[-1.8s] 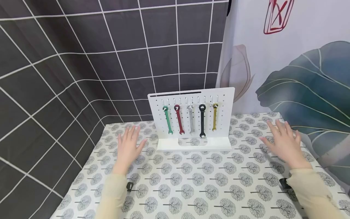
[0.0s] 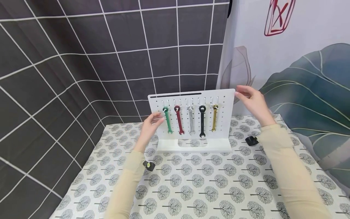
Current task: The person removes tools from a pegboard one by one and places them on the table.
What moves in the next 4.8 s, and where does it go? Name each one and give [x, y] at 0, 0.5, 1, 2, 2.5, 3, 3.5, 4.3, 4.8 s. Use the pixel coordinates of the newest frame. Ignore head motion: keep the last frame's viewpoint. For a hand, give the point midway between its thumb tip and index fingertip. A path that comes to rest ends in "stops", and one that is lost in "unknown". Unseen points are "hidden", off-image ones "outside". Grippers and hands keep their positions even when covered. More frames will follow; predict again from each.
green wrench: [168, 120] [168, 121] [169, 122] [167, 125] [167, 126] [164, 128] [153, 128] [145, 132] [148, 136]
left hand: [164, 116] [169, 117] [171, 119] [169, 120] [169, 122] [166, 123] [155, 124] [147, 126] [150, 130]

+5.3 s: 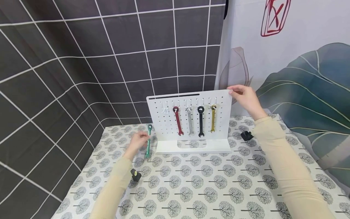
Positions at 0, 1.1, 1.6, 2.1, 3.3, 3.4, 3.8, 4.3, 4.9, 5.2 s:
green wrench: [149, 142] [152, 148] [151, 150] stops
left hand: [151, 136] [154, 143] [154, 145] [153, 146] [153, 143] [154, 141] [158, 135] [166, 128] [175, 122] [178, 121]

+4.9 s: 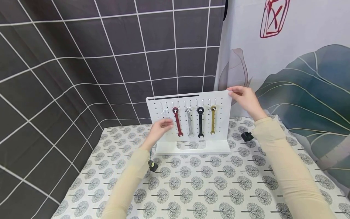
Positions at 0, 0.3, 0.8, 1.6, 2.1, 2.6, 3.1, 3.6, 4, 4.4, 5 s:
red wrench: [178, 122] [178, 122] [179, 123] [178, 125] [177, 127] [176, 129] [176, 130] [165, 129] [151, 130] [140, 131] [137, 140]
left hand: [175, 123] [178, 122] [180, 119] [180, 118] [179, 120] [178, 122] [178, 123] [168, 123] [152, 123] [141, 123] [139, 131]

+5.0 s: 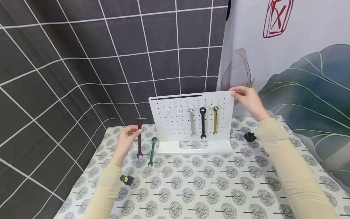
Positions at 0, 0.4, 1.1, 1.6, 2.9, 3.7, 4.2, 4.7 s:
red wrench: [139, 139] [140, 144] [142, 146] [143, 147] stops
left hand: [142, 130] [143, 134] [145, 137] [147, 138] [149, 141] [148, 142] [150, 134] [160, 125]

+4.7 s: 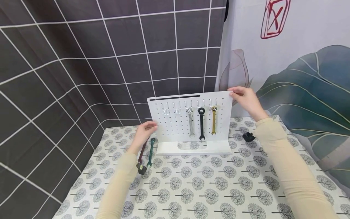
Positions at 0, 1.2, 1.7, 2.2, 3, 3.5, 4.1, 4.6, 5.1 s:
left hand: [159, 126] [187, 118] [190, 117] [191, 118] [194, 119] [193, 119] [194, 120] [195, 122] [191, 120]

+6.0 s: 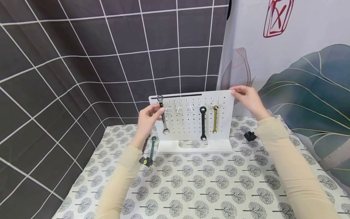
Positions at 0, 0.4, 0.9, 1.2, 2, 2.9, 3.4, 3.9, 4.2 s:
silver wrench: [163, 114] [148, 111] [133, 112] [128, 117] [129, 130] [131, 141] [131, 144] stops
left hand: [165, 107] [149, 104] [134, 106] [130, 109] [130, 121] [133, 132] [134, 134] [136, 135] [137, 137]

